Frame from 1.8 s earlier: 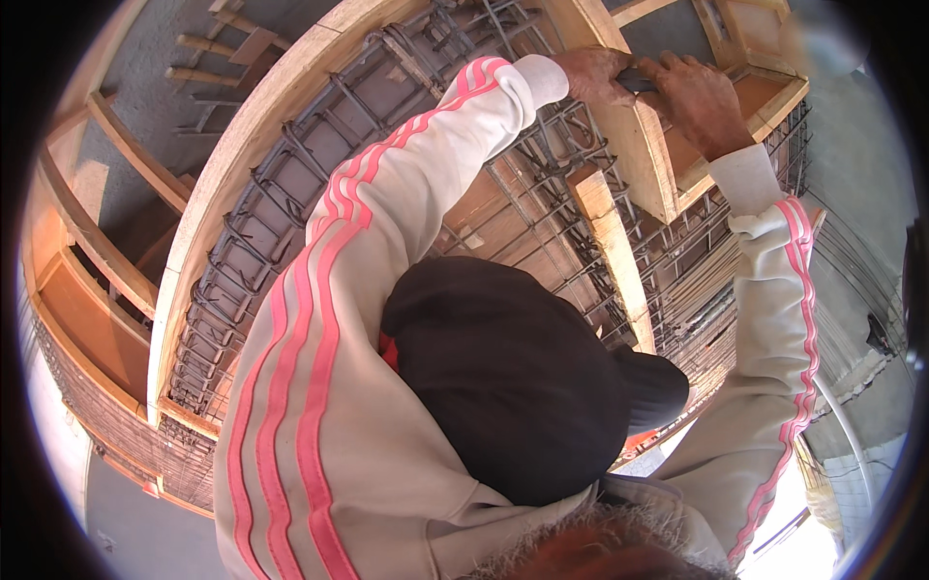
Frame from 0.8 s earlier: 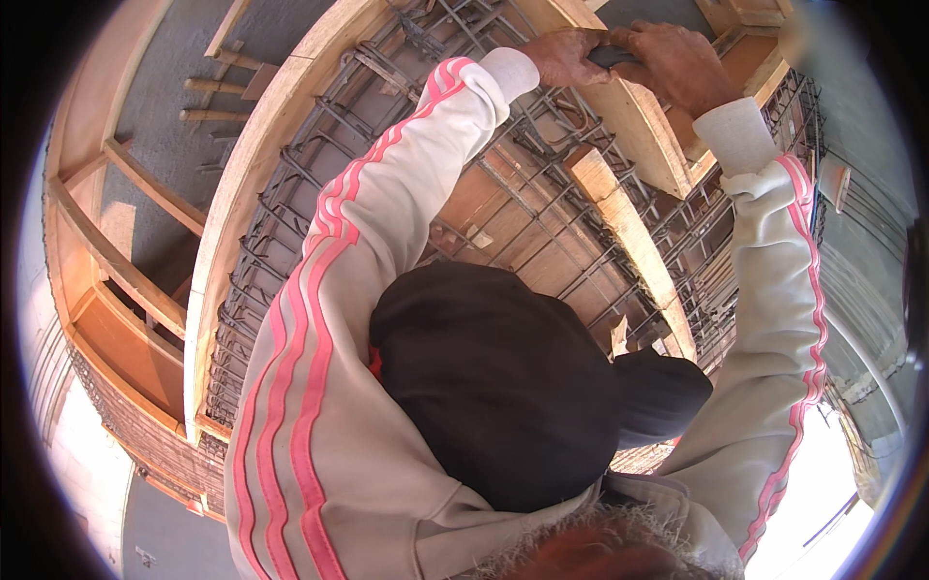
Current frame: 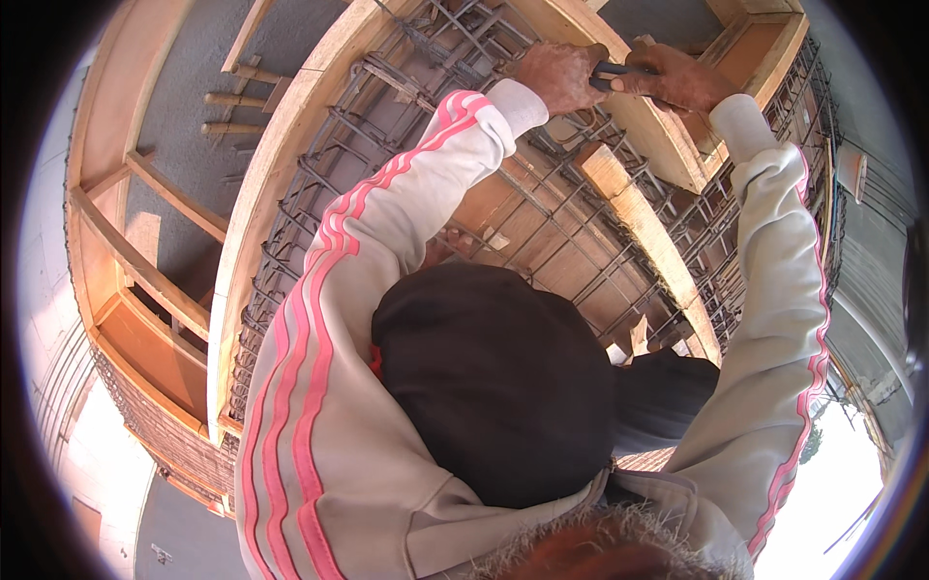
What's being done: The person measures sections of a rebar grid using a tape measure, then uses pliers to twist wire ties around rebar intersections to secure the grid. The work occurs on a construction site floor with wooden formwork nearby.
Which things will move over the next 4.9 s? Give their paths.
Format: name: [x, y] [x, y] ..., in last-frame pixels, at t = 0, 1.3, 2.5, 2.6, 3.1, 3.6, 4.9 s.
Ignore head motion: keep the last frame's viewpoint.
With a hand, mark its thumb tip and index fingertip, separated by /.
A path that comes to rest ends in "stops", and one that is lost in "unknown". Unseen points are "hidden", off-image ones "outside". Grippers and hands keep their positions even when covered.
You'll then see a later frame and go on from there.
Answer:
dark-handled metal pliers: [607, 75] [539, 251] [527, 250] stops
left hand: [608, 99]/[590, 69] [517, 248]/[528, 242] outside [453, 4]/outside [439, 33]/[438, 24] [438, 35]/[438, 23] [512, 139]/[511, 131]
right hand: [622, 92]/[630, 79] [579, 273]/[573, 247] [604, 120]/[615, 124] [590, 121]/[604, 122] [588, 100]/[597, 112] [587, 101]/[592, 111] [565, 130]/[557, 127]

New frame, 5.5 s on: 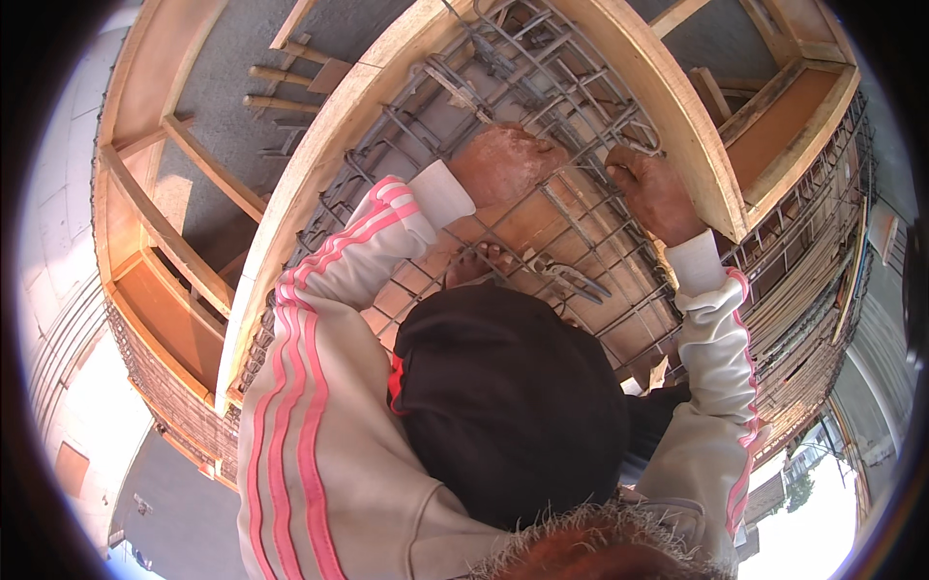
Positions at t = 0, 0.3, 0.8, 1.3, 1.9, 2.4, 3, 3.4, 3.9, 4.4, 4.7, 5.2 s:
left hand: [536, 174]/[558, 157] [531, 136]/[542, 116] [510, 51]/[509, 46] [504, 44]/[506, 45] [492, 80]/[492, 59] [501, 51]/[494, 45] [504, 46]/[499, 47] [516, 49]/[508, 43] [517, 41]/[512, 37] [517, 44]/[519, 36] [518, 40]/[518, 35] [512, 44]/[517, 32]
right hand: [613, 174]/[612, 170] [608, 163]/[603, 163] [626, 74]/[623, 66] [624, 74]/[620, 67] [573, 60]/[568, 52] [568, 53]/[566, 45] [542, 40]/[545, 35] [525, 38]/[529, 29] [541, 45]/[540, 35] [536, 48]/[534, 40] [521, 31]/[517, 25] [522, 33]/[516, 25]

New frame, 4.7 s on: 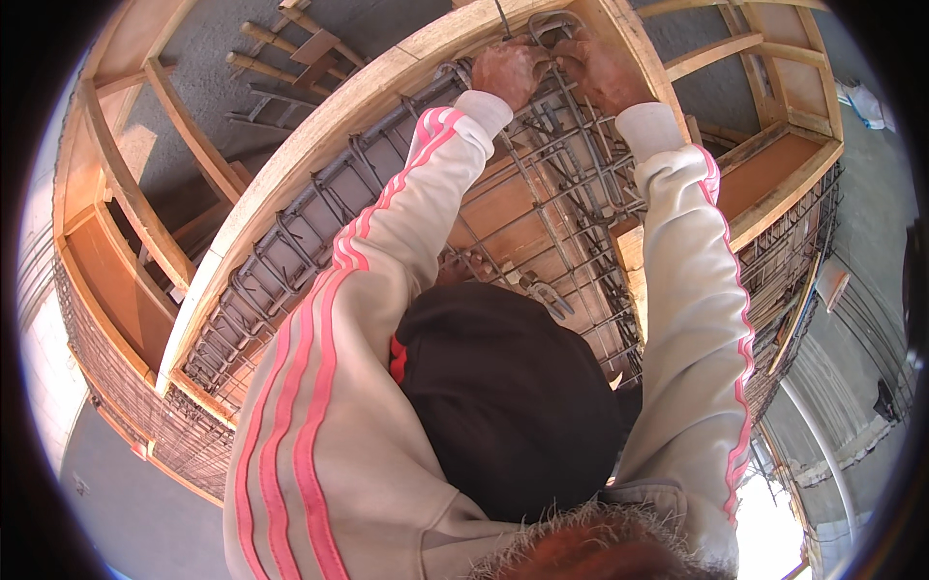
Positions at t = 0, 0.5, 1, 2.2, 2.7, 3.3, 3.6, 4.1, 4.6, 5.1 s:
dark-handled metal pliers: [540, 291] [540, 291] [540, 291] [540, 291] [540, 291] [540, 291] [540, 291] [542, 292] [564, 276] [636, 83]
right hand: [559, 59]/[554, 51] [561, 62]/[556, 52] [569, 84]/[568, 76] [574, 90]/[576, 82] [574, 39]/[572, 32] [567, 80]/[573, 76] [566, 252]/[571, 226] [541, 311]/[535, 280] [554, 286]/[568, 254] [669, 108]/[660, 93]

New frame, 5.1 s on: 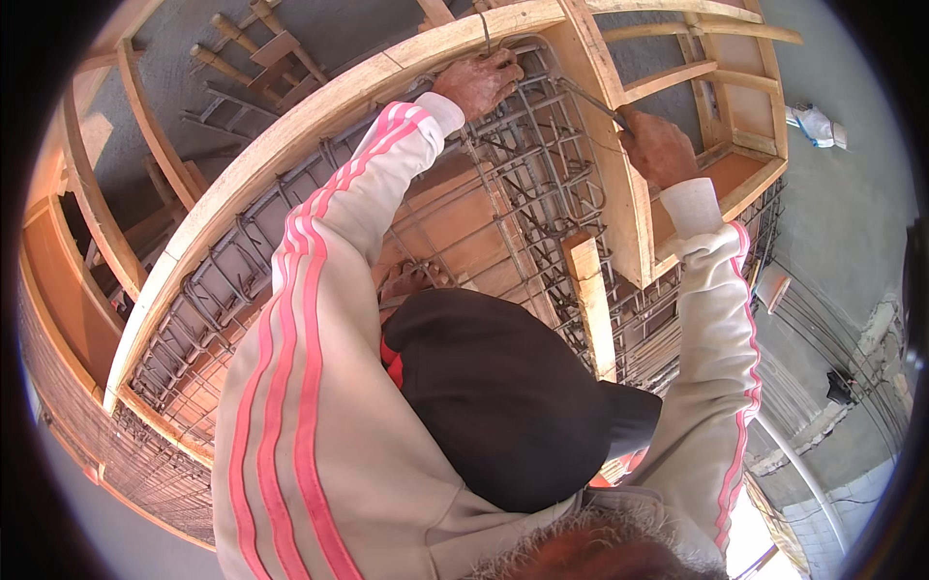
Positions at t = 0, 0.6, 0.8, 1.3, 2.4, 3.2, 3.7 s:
dark-handled metal pliers: [601, 107] [577, 88] [572, 88] [569, 91] [579, 96] [572, 90] [573, 89]
right hand: [628, 132]/[621, 117] [614, 89]/[597, 84] [610, 87]/[597, 84] [606, 106]/[598, 86] [610, 126]/[596, 93] [603, 104]/[617, 96] [614, 105]/[623, 95]

